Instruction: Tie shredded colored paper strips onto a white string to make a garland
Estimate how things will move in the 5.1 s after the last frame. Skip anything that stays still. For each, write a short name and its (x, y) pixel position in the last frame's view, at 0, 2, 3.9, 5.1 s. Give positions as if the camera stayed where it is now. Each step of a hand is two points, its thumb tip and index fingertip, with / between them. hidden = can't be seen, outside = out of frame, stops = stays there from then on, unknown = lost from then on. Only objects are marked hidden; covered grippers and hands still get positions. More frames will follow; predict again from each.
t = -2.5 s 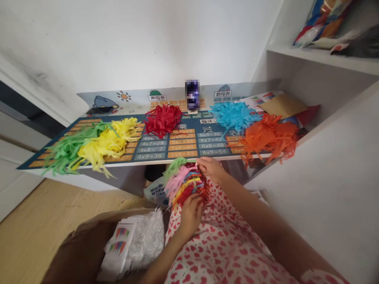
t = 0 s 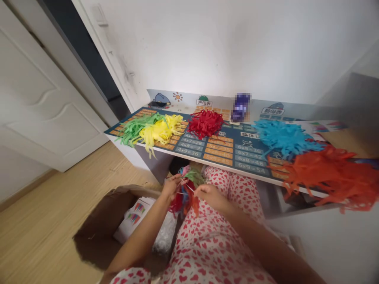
multicolored paper tassel garland with white string: (187, 192) (199, 183) (166, 192) (213, 197)
left hand: (183, 176)/(183, 176) (171, 191)/(175, 188) (174, 163)/(170, 170) (223, 180)/(225, 178)
right hand: (195, 192)/(195, 196) (207, 182)/(207, 186) unknown

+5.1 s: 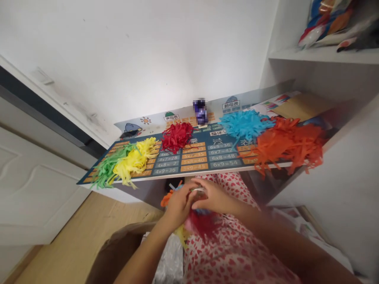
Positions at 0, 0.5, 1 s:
multicolored paper tassel garland with white string: (191, 213) (208, 209) (211, 212)
left hand: (195, 192)/(199, 189) (215, 191)/(199, 170) (217, 213)/(209, 192)
right hand: (192, 209)/(188, 183) (200, 201)/(200, 196) (202, 199)/(203, 195)

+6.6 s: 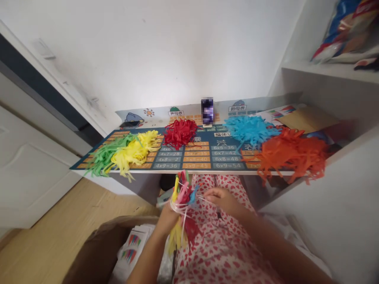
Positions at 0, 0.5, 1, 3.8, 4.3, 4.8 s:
multicolored paper tassel garland with white string: (183, 210) (203, 176) hidden (226, 154) stops
white printed paper packaging box: (280, 113) (280, 113) (280, 113) hidden (284, 102) (203, 188)
left hand: (187, 202)/(188, 191) (211, 200)/(205, 184) (215, 207)/(211, 191) unknown
right hand: (206, 199)/(203, 199) (206, 183)/(208, 168) unknown

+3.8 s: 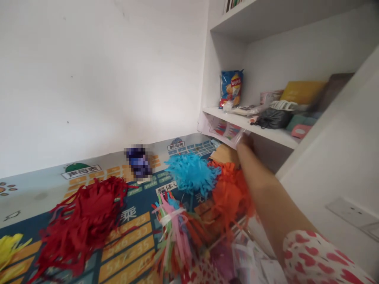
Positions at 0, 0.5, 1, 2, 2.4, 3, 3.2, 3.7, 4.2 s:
white printed paper packaging box: hidden (218, 146) outside hidden hidden hidden hidden hidden hidden

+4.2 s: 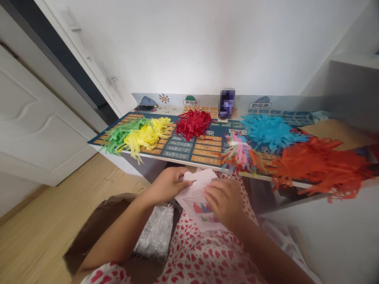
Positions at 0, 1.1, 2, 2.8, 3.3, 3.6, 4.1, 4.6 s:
white printed paper packaging box: (200, 200) (223, 214) (187, 203) (194, 197) (192, 204) (193, 207) (206, 215) (234, 217)
left hand: (192, 182)/(191, 183) (208, 218)/(219, 223) (166, 217)/(165, 218) (183, 225)/(183, 225) (182, 218)/(181, 218) (182, 217)/(182, 217) (176, 236)/(180, 218) (211, 204)/(215, 209)
right hand: (206, 190)/(204, 187) (232, 237)/(228, 204) (180, 234)/(177, 222) (187, 221)/(182, 221) (252, 206)/(255, 196) (201, 230)/(194, 211) (221, 228)/(207, 212) (259, 239)/(252, 216)

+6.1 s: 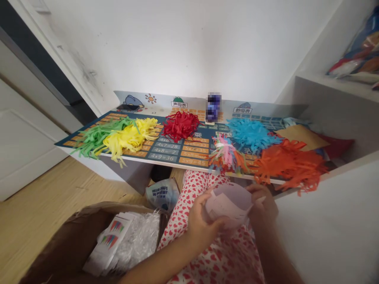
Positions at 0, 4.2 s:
white printed paper packaging box: (229, 205) (216, 219)
left hand: (226, 219)/(210, 195) (190, 215)/(178, 220)
right hand: (256, 199)/(250, 206) (264, 233)/(252, 216)

